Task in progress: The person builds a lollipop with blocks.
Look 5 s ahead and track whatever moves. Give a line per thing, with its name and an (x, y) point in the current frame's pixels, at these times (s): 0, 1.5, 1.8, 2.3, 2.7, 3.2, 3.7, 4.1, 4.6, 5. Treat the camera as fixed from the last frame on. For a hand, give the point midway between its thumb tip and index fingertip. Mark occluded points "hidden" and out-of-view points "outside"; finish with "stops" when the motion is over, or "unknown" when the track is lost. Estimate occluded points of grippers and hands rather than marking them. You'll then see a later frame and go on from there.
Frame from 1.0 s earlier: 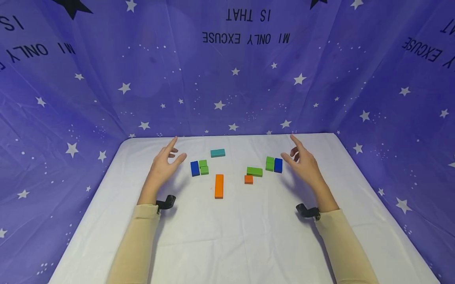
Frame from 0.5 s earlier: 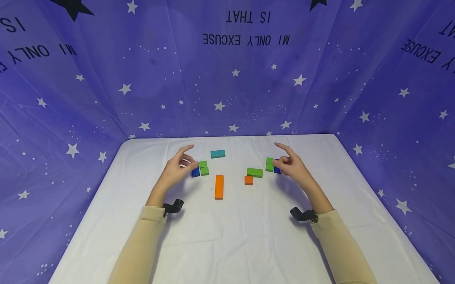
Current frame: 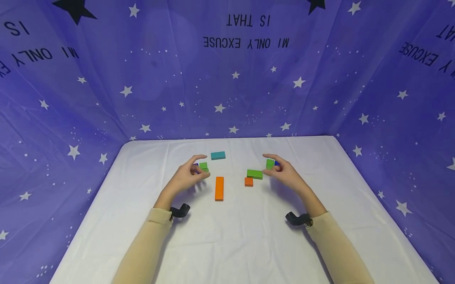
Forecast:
long orange block: (220, 189) (221, 188) (222, 189) (226, 192) (230, 194) (236, 199) (240, 201) stops
small orange block: (249, 182) (249, 182) (249, 182) (249, 182) (248, 181) (246, 179) (243, 180) (240, 182) stops
left hand: (207, 166) (219, 186) (220, 187) (225, 191) (228, 194) (234, 198) (239, 200) (240, 199) stops
right hand: (262, 164) (251, 182) (251, 183) (251, 183) (251, 181) (249, 180) (245, 180) (242, 182) stops

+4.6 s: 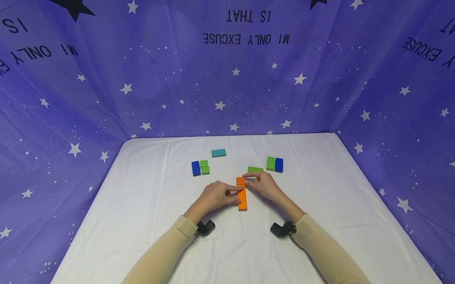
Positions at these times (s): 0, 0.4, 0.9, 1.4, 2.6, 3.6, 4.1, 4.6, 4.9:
long green block: (255, 170) (255, 170) (255, 170) (255, 170) (256, 170) (247, 169) (242, 172) stops
right hand: (243, 181) (243, 181) (243, 181) (252, 171) (262, 173) (252, 170) (248, 173) stops

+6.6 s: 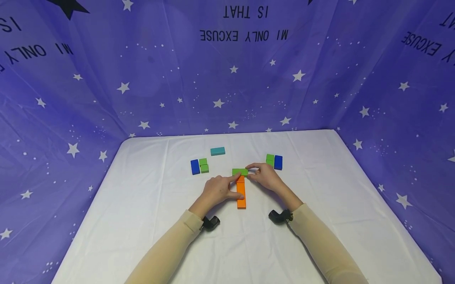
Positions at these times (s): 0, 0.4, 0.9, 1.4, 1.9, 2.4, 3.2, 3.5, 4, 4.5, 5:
small green block: hidden hidden hidden (270, 163) (269, 164) (269, 164) (269, 165) (267, 165) (261, 164) (252, 161) (246, 163)
right hand: (246, 173) (245, 173) (251, 165) (266, 160) (272, 162) (272, 166) (271, 166) (270, 166) (263, 164) (254, 162) (248, 163)

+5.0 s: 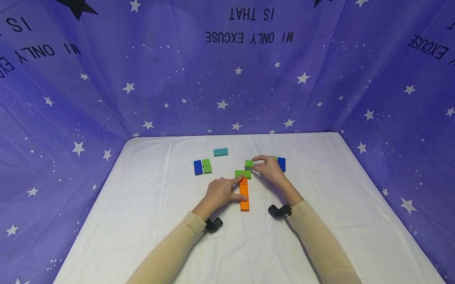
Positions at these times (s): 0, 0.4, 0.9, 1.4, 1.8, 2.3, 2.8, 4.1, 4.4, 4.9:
small green block: (274, 159) (274, 159) (274, 159) (274, 159) (274, 159) (274, 159) (274, 159) (272, 159) (269, 157) (261, 151)
right hand: (251, 164) (249, 167) (248, 167) (248, 166) (256, 159) (271, 155) (276, 158) (275, 160) (272, 157) (263, 152)

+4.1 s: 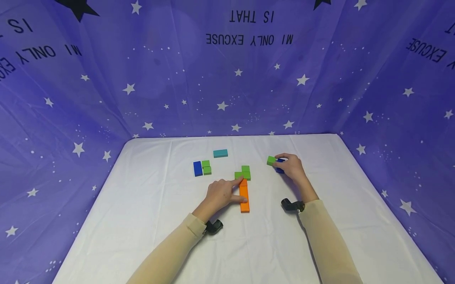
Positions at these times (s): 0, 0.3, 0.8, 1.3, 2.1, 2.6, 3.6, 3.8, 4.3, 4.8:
small green block: (272, 160) (269, 159) (260, 152) (254, 153) (247, 160) stops
right hand: (274, 161) (272, 159) (262, 153) (256, 154) (249, 160) stops

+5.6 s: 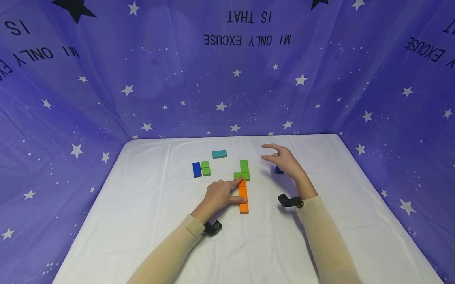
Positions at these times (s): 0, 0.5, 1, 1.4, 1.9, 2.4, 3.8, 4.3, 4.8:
dark blue block: (279, 169) (279, 169) (279, 169) (279, 169) (279, 166) (279, 165) (265, 162) (257, 163) (255, 166)
right hand: (261, 152) (270, 156) (276, 163) (280, 166) (281, 168) (280, 168) (265, 163) (258, 164) (255, 167)

